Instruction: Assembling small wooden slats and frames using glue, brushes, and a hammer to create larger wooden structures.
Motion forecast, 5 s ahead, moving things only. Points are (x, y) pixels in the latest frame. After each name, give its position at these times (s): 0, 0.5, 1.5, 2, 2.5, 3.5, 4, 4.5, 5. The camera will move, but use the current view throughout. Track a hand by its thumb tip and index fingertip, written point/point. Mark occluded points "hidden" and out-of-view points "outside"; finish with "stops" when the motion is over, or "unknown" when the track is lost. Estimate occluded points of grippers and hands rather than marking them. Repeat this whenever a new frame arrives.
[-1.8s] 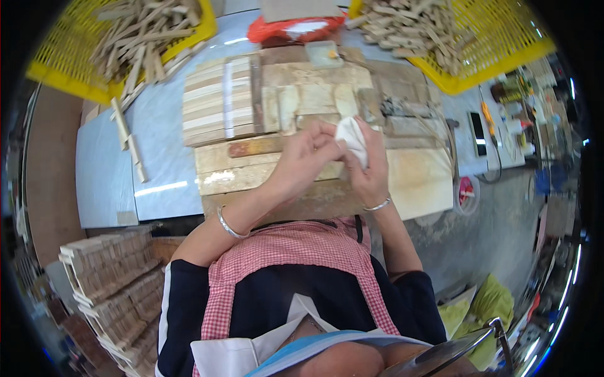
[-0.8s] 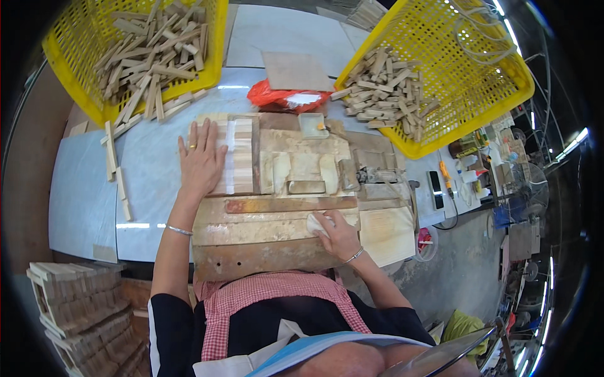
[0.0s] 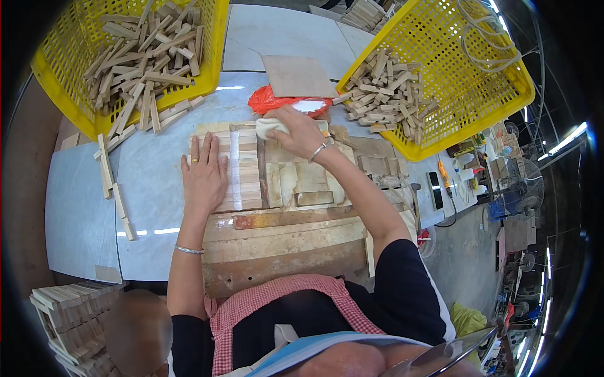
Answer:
white cloth: (270, 127) (255, 120) (243, 147) (241, 198) (240, 229) (232, 125) (252, 120) (375, 223) (383, 228)
right hand: (268, 134)/(267, 117) (255, 125)/(252, 113) (241, 153)/(236, 143) (244, 203)/(234, 193) (240, 239)/(238, 222) (238, 127)/(229, 122) (260, 121)/(251, 116) (373, 229)/(375, 216) (285, 203)/(287, 190)

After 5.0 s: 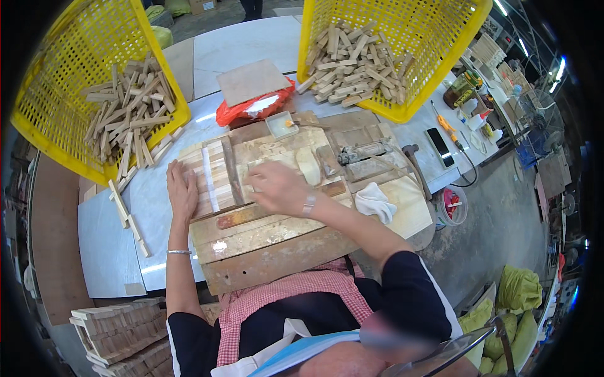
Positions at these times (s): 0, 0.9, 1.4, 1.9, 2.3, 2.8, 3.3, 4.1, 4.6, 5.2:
wooden side slat: hidden (189, 205) (292, 187) (335, 185) (335, 179) (273, 176) (255, 171) (254, 180) (255, 168) (253, 174)
left hand: (188, 173)/(179, 163) (160, 221)/(158, 207) (170, 371)/outside (285, 320)/(441, 242) (358, 264)/(436, 193) (209, 221)/(212, 219) (187, 230)/(191, 228) (249, 186)/(253, 173) (249, 186)/(253, 174) (251, 192)/(255, 178)
right hand: (254, 196)/(250, 184) (187, 214)/(186, 211) (295, 163)/(294, 145) (335, 160)/(333, 148) (328, 166)/(328, 159) (270, 146)/(273, 147) (248, 148)/(255, 142) (239, 160)/(244, 151) (355, 101)/(351, 95) (360, 108)/(360, 100)

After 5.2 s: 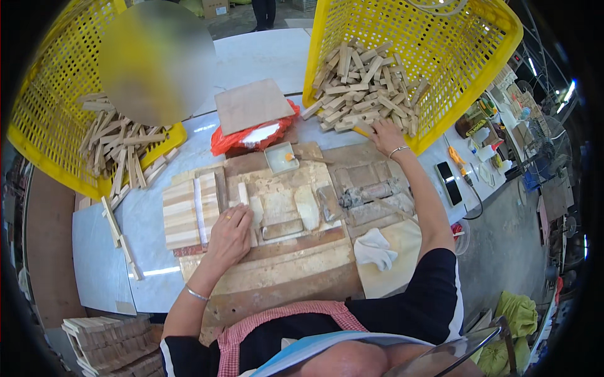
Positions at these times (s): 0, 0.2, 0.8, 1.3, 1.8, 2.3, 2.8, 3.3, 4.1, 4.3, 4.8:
notched wooden crosspiece: (365, 127) (328, 138) (278, 212) (276, 209) (280, 206) (282, 209) (284, 211) stops
wooden side slat: hidden hidden hidden hidden hidden (183, 180) (183, 187) (224, 139) (321, 202) stops
left hand: (246, 226)/(250, 212) (242, 221)/(248, 206) (239, 219)/(248, 205) (245, 217)/(250, 204) (303, 239)/(282, 203) (310, 245)/(293, 213) (312, 249)/(301, 217) (307, 246)/(294, 214) (303, 245)/(293, 210) (303, 245)/(293, 210) (318, 243)/(319, 213)
right hand: (370, 136)/(370, 127) (341, 152)/(338, 138) (288, 213)/(284, 205) (284, 209)/(279, 204) (289, 206)/(280, 199) (193, 182)/(196, 173) (183, 188)/(188, 177) (226, 136)/(228, 114) (305, 170)/(312, 159) (307, 169)/(313, 158) (305, 169)/(311, 163)

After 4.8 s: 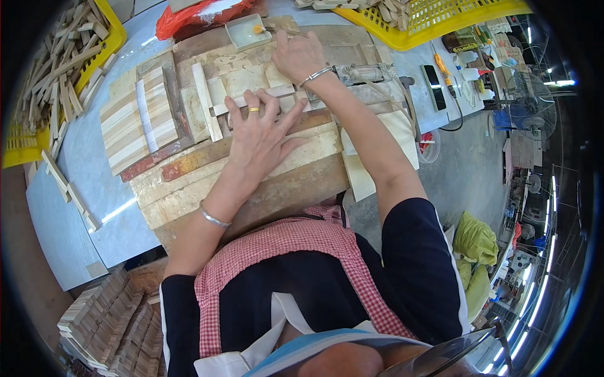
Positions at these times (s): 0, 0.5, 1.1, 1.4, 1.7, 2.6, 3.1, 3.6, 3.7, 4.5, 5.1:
white cloth: (349, 139) (349, 139) (349, 139) (349, 139) (349, 139) (351, 135) (306, 89) (226, 94) (211, 95) (371, 120) (361, 138)
wooden side slat: (206, 102) (206, 102) (206, 102) (206, 102) (206, 102) (206, 102) (206, 102) (206, 102) (206, 102) (216, 87) (218, 77)
notched wooden crosspiece: (257, 98) (254, 98) (255, 99) (252, 100) (251, 102) (251, 98) (253, 96) (257, 86) (258, 84) (264, 71) (258, 79)
wooden side slat: (298, 83) (294, 76) (294, 78) (288, 82) (286, 73) (286, 73) (286, 73) (286, 73) (286, 73) (302, 63) (302, 66)
left hand: (298, 136)/(299, 98) (299, 134)/(303, 99) (297, 135)/(304, 99) (289, 138)/(296, 103) (290, 140)/(294, 103) (283, 135)/(262, 98) (281, 134)/(262, 97) (285, 137)/(269, 111) (281, 137)/(268, 114) (273, 83)/(272, 71) (271, 93)/(274, 89)
right hand: (276, 50)/(284, 44) (285, 53)/(281, 38) (284, 55)/(280, 44) (275, 58)/(272, 46) (294, 63)/(288, 49) (346, 143)/(347, 124) (307, 95)/(304, 78) (233, 98)/(226, 85) (217, 103)/(209, 95) (366, 111)/(367, 99) (353, 138)/(356, 123)

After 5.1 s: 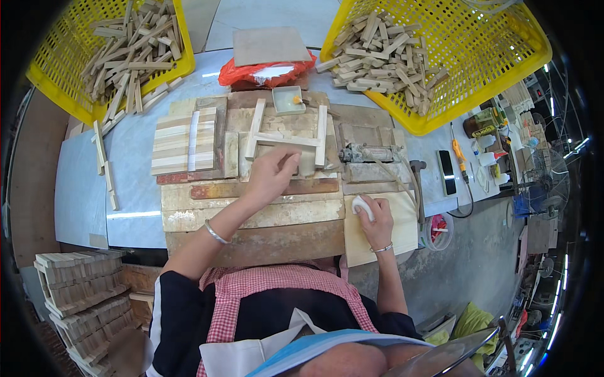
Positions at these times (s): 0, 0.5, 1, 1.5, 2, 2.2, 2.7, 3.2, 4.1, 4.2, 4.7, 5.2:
white cloth: (362, 207) (362, 203) (316, 153) (244, 144) (370, 211) (376, 215) stops
claw hammer: (419, 184) (419, 184) (419, 184) (419, 184) (419, 184) (419, 184) (429, 174) (357, 148) (266, 155) (279, 150) (434, 184) (423, 179)
wooden side slat: (255, 129) (243, 138) (241, 146) (241, 146) (241, 146) (241, 146) (241, 146) (241, 146) (241, 146) (241, 146) (244, 136) (133, 199)
notched wooden crosspiece: (286, 140) (283, 150) (277, 154) (277, 154) (277, 154) (276, 154) (277, 154) (277, 155) (278, 151) (278, 151) (278, 149) (166, 184)
wooden side slat: (321, 136) (309, 142) (307, 141) (307, 141) (307, 141) (307, 141) (307, 141) (307, 141) (307, 141) (307, 141) (309, 141) (179, 157)
left hand: (293, 154)/(297, 152) (286, 161)/(287, 145) (297, 195)/(284, 154) (298, 198)/(285, 168) (296, 192)/(284, 154) (295, 192)/(284, 154) (298, 192)/(288, 155) (297, 192)/(288, 154) (300, 197)/(286, 166) (302, 196)/(289, 161) (283, 154)/(282, 145) (175, 191)/(166, 181)
right hand: (359, 209)/(364, 196) (359, 205)/(364, 193) (315, 160)/(317, 147) (246, 154)/(242, 141) (370, 212)/(377, 198) (417, 191)/(424, 182) (430, 185)/(437, 186) (364, 174)/(366, 155) (284, 173)/(280, 154) (300, 168)/(297, 149) (429, 193)/(436, 186) (421, 194)/(424, 188)

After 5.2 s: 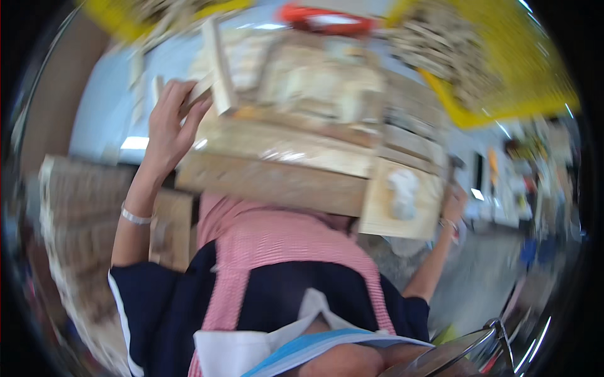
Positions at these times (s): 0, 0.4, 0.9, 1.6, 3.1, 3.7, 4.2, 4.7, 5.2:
wooden side slat: (157, 99) (139, 255) (145, 255) (148, 251) hidden hidden hidden hidden hidden
notched wooden crosspiece: (196, 91) (140, 230) (153, 236) (149, 236) hidden hidden hidden hidden hidden
wooden side slat: (218, 66) (136, 215) (148, 219) (145, 221) hidden hidden hidden hidden hidden
wooden side slat: hidden hidden hidden (210, 82) (284, 73) stops
notched wooden crosspiece: hidden hidden hidden hidden (439, 39) (431, 70) (375, 75) (317, 101) (324, 101)
left hand: (203, 102)/(197, 90) (145, 228)/(139, 226) (158, 234)/(152, 231) (144, 230)/(135, 225) (284, 101)/(289, 88) (284, 98)/(290, 85) (277, 97)/(289, 82) (269, 95)/(286, 76) (318, 119)/(314, 90)
right hand: (448, 189)/(451, 184) (452, 131)/(455, 122) (364, 89)/(359, 78) (209, 94)/(210, 90) (434, 44)/(438, 43) (442, 88)/(442, 86) (412, 91)/(407, 85) (349, 111)/(343, 100) (347, 108)/(339, 99)

